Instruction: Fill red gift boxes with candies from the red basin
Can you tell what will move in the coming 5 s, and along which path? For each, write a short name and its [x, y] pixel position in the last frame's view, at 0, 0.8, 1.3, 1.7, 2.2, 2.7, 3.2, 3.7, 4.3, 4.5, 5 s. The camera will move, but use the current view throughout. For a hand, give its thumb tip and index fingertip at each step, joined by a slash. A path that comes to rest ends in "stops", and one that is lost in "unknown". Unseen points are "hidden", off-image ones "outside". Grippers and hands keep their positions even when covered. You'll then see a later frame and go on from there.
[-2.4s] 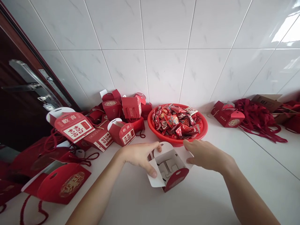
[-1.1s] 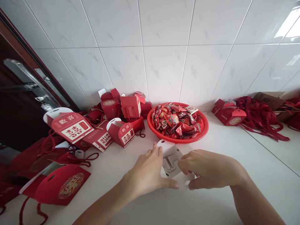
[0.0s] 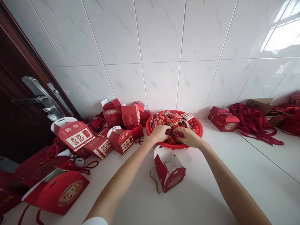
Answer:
bunch of red wrapped candies: hidden [176, 133] [176, 135] [176, 128] [180, 127] [181, 127] [181, 128] [181, 127] [182, 127] [183, 126] [185, 126]
left hand: [168, 137]/[172, 131] [176, 145]/[175, 140] [172, 134]/[173, 137] [168, 124]/[166, 129] [167, 123]/[169, 125] [168, 136]/[173, 136] [172, 141]/[175, 141] [171, 137]/[173, 137] [168, 122]/[167, 125] [167, 120]/[167, 123] [159, 124]/[162, 122]
right hand: [179, 138]/[173, 134] [178, 123]/[183, 126] [179, 121]/[181, 125] [179, 122]/[181, 125] [179, 123]/[180, 123] [181, 121]/[182, 122] [180, 122]/[182, 123] [180, 122]/[181, 123] [181, 122]/[181, 122] [183, 121]/[184, 122] [186, 120]/[187, 122]

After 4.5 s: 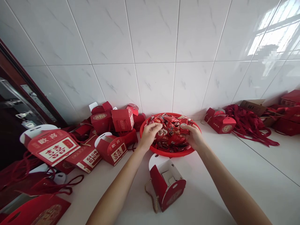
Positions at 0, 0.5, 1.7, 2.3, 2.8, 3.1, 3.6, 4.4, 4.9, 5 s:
bunch of red wrapped candies: [181, 131] [183, 131] [180, 132] [180, 127] [181, 128] [181, 128] [182, 128] [181, 127] [177, 126] [177, 127]
small red wrapped candy: hidden hidden hidden hidden hidden hidden [172, 128] [163, 127] [160, 129] [159, 130]
left hand: [163, 125]/[164, 127] [154, 129]/[158, 126] [165, 131]/[167, 123] [166, 125]/[168, 120] [167, 136]/[169, 134] [166, 136]/[171, 133] [170, 132]/[172, 133] [163, 128]/[164, 122] [162, 131]/[166, 124] [163, 130]/[166, 125]

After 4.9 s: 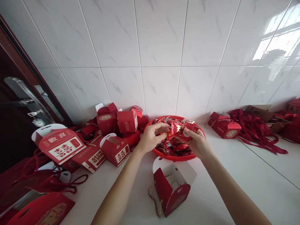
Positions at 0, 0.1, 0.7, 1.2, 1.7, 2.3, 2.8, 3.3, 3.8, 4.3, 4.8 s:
bunch of red wrapped candies: [182, 130] [183, 131] [187, 134] [188, 138] [187, 144] [188, 152] [185, 150] [186, 146] [186, 147] [185, 148] [187, 144]
small red wrapped candy: [165, 132] [165, 133] [164, 140] [170, 163] [171, 172] [173, 185] stops
left hand: [167, 134]/[170, 128] [167, 134]/[171, 128] [172, 142]/[174, 133] [177, 163]/[180, 156] [169, 169]/[166, 167] [159, 182]/[163, 164] [177, 155]/[176, 161] [172, 140]/[168, 148] [173, 142]/[171, 151] [179, 150]/[179, 147] [177, 146]/[177, 147]
right hand: [184, 128]/[183, 128] [184, 129]/[182, 127] [189, 133]/[188, 133] [190, 137]/[189, 138] [187, 145]/[186, 147] [181, 159]/[180, 160] [175, 165]/[181, 151] [181, 154]/[187, 147] [182, 156]/[189, 154] [180, 160]/[186, 156] [197, 128]/[191, 133]

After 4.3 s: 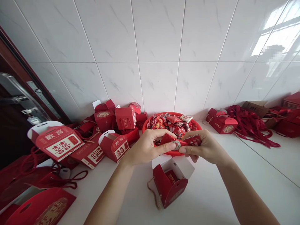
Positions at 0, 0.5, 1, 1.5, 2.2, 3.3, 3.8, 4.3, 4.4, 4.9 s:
red gift box with twine handle: [170, 182] [170, 182] [170, 182] [170, 180] [177, 194] [171, 189] [168, 187] [171, 190] [171, 190] [173, 191]
bunch of red wrapped candies: [183, 143] [185, 139] [191, 144] [186, 151] [184, 161] [169, 188] [169, 188] hidden hidden hidden
left hand: [177, 144]/[177, 142] [175, 141]/[175, 142] [171, 165]/[172, 158] [158, 186]/[168, 158] [163, 193]/[179, 171] [158, 189]/[171, 165] [159, 194]/[173, 162] [162, 175]/[175, 158] [163, 176]/[173, 161] [170, 184]/[166, 172]
right hand: [178, 154]/[184, 150] [194, 123]/[189, 129] [186, 136]/[187, 141] [185, 148]/[183, 152] [183, 158]/[181, 159] [190, 204]/[193, 212] [191, 218]/[185, 209] unknown

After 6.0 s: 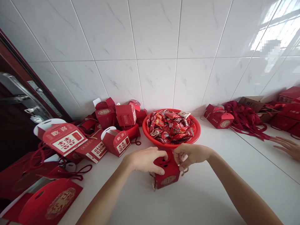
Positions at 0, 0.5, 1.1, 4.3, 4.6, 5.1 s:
red gift box with twine handle: [166, 170] [167, 168] [174, 176] hidden hidden hidden
red gift box with gold emblem and red cord: [51, 198] [51, 198] [51, 198] hidden [154, 180] [160, 176]
left hand: [164, 175]/[165, 162] [166, 171]/[169, 151] [181, 171]/[184, 136] unknown
right hand: [179, 176]/[181, 166] [180, 156]/[179, 154] [170, 158]/[177, 165] outside [163, 154]/[168, 162] [166, 169]/[167, 170]

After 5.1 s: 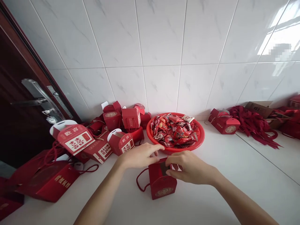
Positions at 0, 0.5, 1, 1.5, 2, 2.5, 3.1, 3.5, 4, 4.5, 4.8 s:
red gift box with gold emblem and red cord: [162, 179] [165, 180] [165, 181] [160, 183] [167, 174] stops
large red candy packet: hidden hidden hidden hidden hidden hidden [182, 138] [186, 128] [183, 137] stops
left hand: [160, 160]/[165, 153] [157, 152]/[163, 156] [168, 166]/[161, 161] [145, 188]/[158, 155] [152, 182]/[160, 149] [156, 166]/[160, 148] [169, 141]/[173, 137] [171, 133]/[171, 127] [169, 132]/[170, 127] [173, 138]/[174, 126] [172, 138]/[174, 132]
right hand: [168, 173]/[169, 174] [183, 172]/[178, 174] [185, 175]/[184, 171] [173, 184]/[180, 177] [181, 167]/[183, 163] [184, 143]/[189, 149] [181, 139]/[179, 137] [187, 122]/[189, 123] [185, 124]/[186, 122] [173, 132]/[175, 133] [186, 123]/[190, 126]

